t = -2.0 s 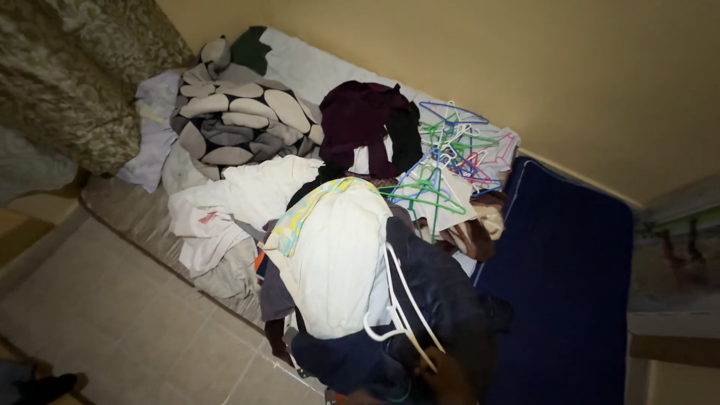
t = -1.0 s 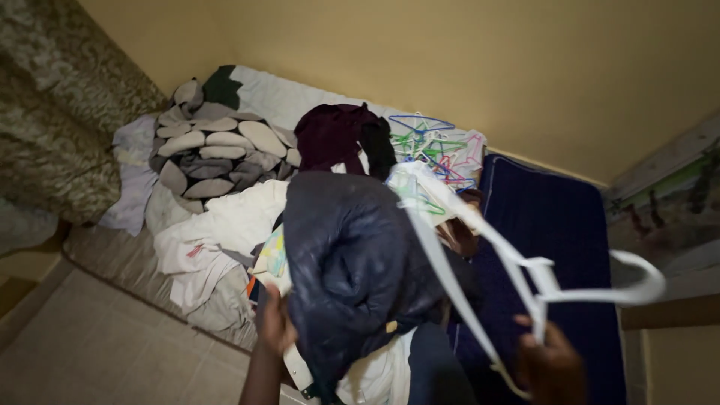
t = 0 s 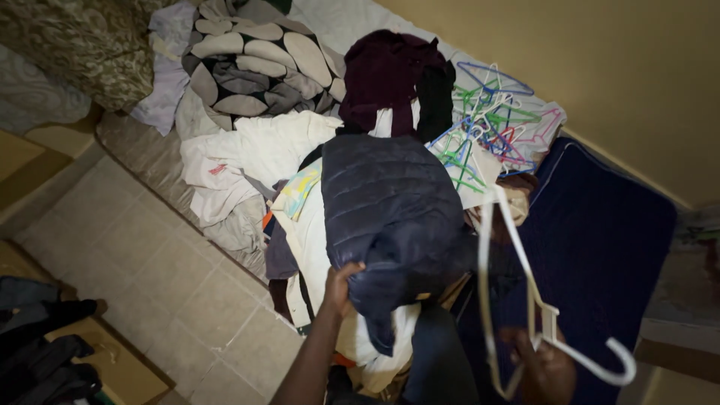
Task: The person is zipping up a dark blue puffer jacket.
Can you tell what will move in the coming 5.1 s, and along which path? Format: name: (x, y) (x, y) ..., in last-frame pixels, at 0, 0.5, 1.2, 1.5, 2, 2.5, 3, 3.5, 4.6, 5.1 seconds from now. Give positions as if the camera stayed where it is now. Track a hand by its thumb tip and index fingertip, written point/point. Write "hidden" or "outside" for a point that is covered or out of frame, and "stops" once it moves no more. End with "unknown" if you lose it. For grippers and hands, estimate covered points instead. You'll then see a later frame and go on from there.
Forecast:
dark blue puffer jacket: (394, 225) (376, 241) (378, 258) (375, 250) (396, 241) (387, 247) (363, 252) (382, 228) (381, 254) (399, 245)
white plastic hanger: (520, 298) (434, 261) (479, 262) (483, 253) (489, 264) (524, 281) (560, 274) (424, 246) (448, 248) (463, 253)
left hand: (360, 266)/(361, 259) (357, 328)/(354, 302) (322, 319)/(308, 311) (410, 311)/(413, 307) (423, 304)/(424, 301) (391, 325)/(394, 318) (287, 265)/(294, 241) (397, 349)/(410, 340) (394, 305)/(400, 302) unknown
right hand: (521, 331)/(533, 309) (427, 279)/(431, 282) (433, 301)/(441, 280) (431, 306)/(439, 288) (429, 312)/(428, 309) (455, 313)/(461, 301) (482, 308)/(496, 276) (417, 308)/(444, 284) (406, 319)/(423, 275) (416, 315)/(427, 262)

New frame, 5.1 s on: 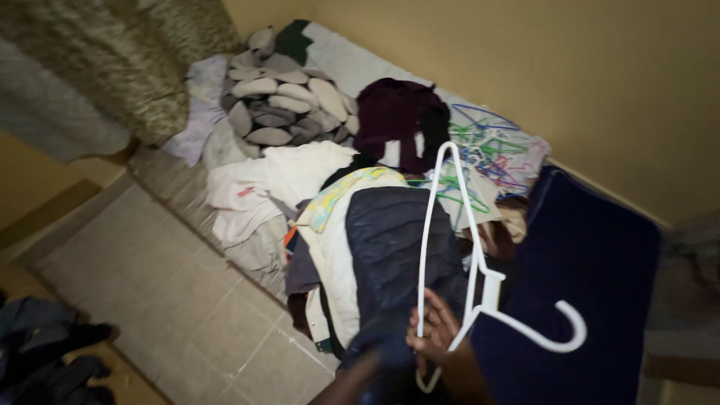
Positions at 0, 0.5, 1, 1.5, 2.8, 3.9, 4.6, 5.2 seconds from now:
dark blue puffer jacket: (399, 270) (410, 269) (391, 272) (396, 281) (406, 288) (393, 268) (402, 273) (415, 265)
white plastic hanger: (459, 276) (392, 297) (417, 274) (447, 253) (508, 255) (470, 245) (468, 245) (452, 260)
right hand: (418, 338)/(426, 287) (409, 335)/(408, 290) (392, 310)/(397, 270) (431, 304)/(433, 285) (494, 289)/(506, 268) (421, 307)/(432, 272) (426, 300)/(434, 278) (426, 322)/(425, 291)

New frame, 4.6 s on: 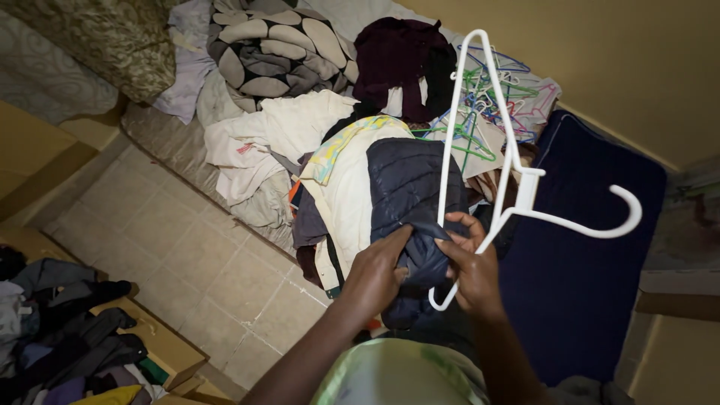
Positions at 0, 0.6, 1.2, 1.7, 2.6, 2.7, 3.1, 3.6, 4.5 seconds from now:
dark blue puffer jacket: (414, 214) (428, 204) (425, 219) (418, 229) (416, 226) (416, 227) (416, 234) (422, 240) (395, 217)
white plastic hanger: (486, 180) (468, 197) (449, 187) (439, 201) (537, 185) (539, 186) (543, 184) (581, 186) (540, 202)
left hand: (405, 270)/(405, 227) (418, 275)/(424, 264) (394, 247)/(409, 251) (386, 248)/(397, 241) (359, 293)/(365, 246) (361, 285)/(367, 245) (361, 206)/(370, 196) (383, 202)/(384, 188) (315, 188)/(322, 197)
right hand: (440, 240)/(448, 218) (440, 261)/(439, 231) (424, 274)/(429, 220) (425, 272)/(428, 223) (473, 239)/(475, 216) (473, 237)/(474, 215) (480, 234)/(483, 213) (497, 233)/(500, 212) (488, 249)/(496, 230)

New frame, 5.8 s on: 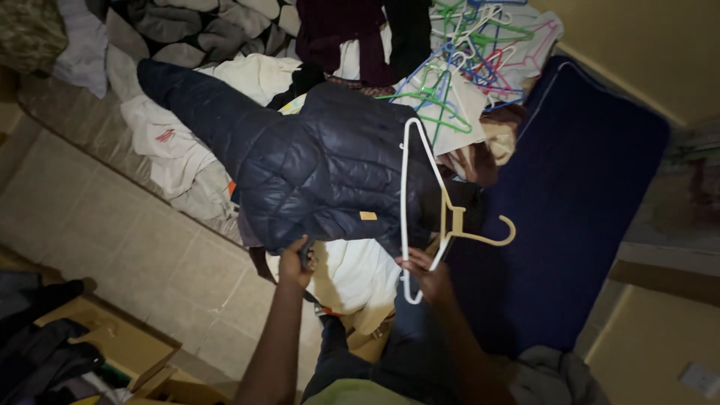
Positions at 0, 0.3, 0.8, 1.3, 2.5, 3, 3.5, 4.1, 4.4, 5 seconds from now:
dark blue puffer jacket: (332, 169) (349, 173) (476, 124) (401, 173) (334, 201) (334, 201) (321, 203) (322, 218) (336, 212) (358, 203)
white plastic hanger: (428, 214) (433, 227) outside outside (386, 221) (396, 193) (379, 183) (338, 185) (344, 166) (363, 165)
left hand: (305, 237)/(310, 240) (334, 221)/(336, 207) (464, 197)/(420, 123) outside (351, 220)/(363, 221) (347, 212)/(350, 210) (289, 177)/(253, 170) (289, 257)/(288, 248) (333, 253)/(325, 243) (381, 216)/(382, 216)
right hand: (406, 264)/(405, 251) (387, 280)/(380, 261) (518, 207)/(522, 179) (597, 146)/(593, 104) (423, 250)/(420, 238) (443, 235)/(438, 229) (438, 230)/(435, 227) (394, 209)/(390, 208) (379, 186)/(380, 176) (396, 204)/(420, 167)

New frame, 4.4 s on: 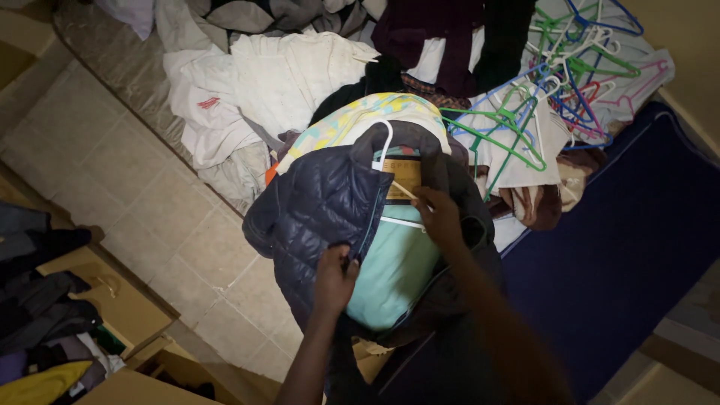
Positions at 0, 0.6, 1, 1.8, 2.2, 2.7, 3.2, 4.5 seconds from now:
dark blue puffer jacket: (371, 236) (395, 227) (393, 235) (383, 236) (378, 238) (379, 252) (389, 259) (365, 274)
white plastic hanger: (391, 194) (407, 194) (400, 191) (380, 150) stops
left hand: (355, 263)/(349, 251) (411, 233)/(412, 232) (401, 217)/(405, 220) (361, 225)/(376, 232) (347, 291)/(350, 289) (333, 339)/(338, 336) (346, 371)/(349, 366) (353, 383)/(346, 378)
right hand: (416, 202)/(419, 192) (429, 223)/(464, 190) (469, 208)/(488, 200) (424, 269)/(437, 240) (400, 305)/(424, 273) (401, 361)/(403, 340) (396, 391)/(397, 373) outside/(382, 403)

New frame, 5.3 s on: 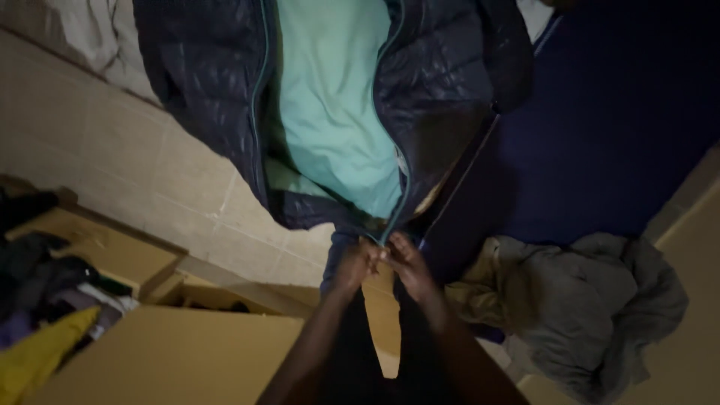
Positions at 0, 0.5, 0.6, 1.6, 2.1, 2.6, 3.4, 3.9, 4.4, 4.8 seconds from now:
dark blue puffer jacket: (338, 107) (344, 87) (338, 87) (353, 61) (367, 45) (377, 44) (397, 37) (412, 39) (420, 48) (425, 51)
left hand: (372, 247)/(374, 253) (394, 250)/(377, 258) (388, 241)/(372, 252) (412, 210)/(410, 210) (419, 208)/(418, 204) (435, 207)/(428, 208) (455, 228)/(454, 221) (464, 211)/(449, 203) (449, 221)/(443, 215) (433, 221)/(427, 219)
right hand: (387, 252)/(389, 235) (399, 242)/(403, 241) (397, 238)/(400, 237) (408, 222)/(407, 219) (413, 220)/(410, 218) (422, 226)/(427, 216) (428, 238)/(425, 235) (425, 239)/(425, 236) (447, 245)/(444, 239) (446, 242)/(451, 236)

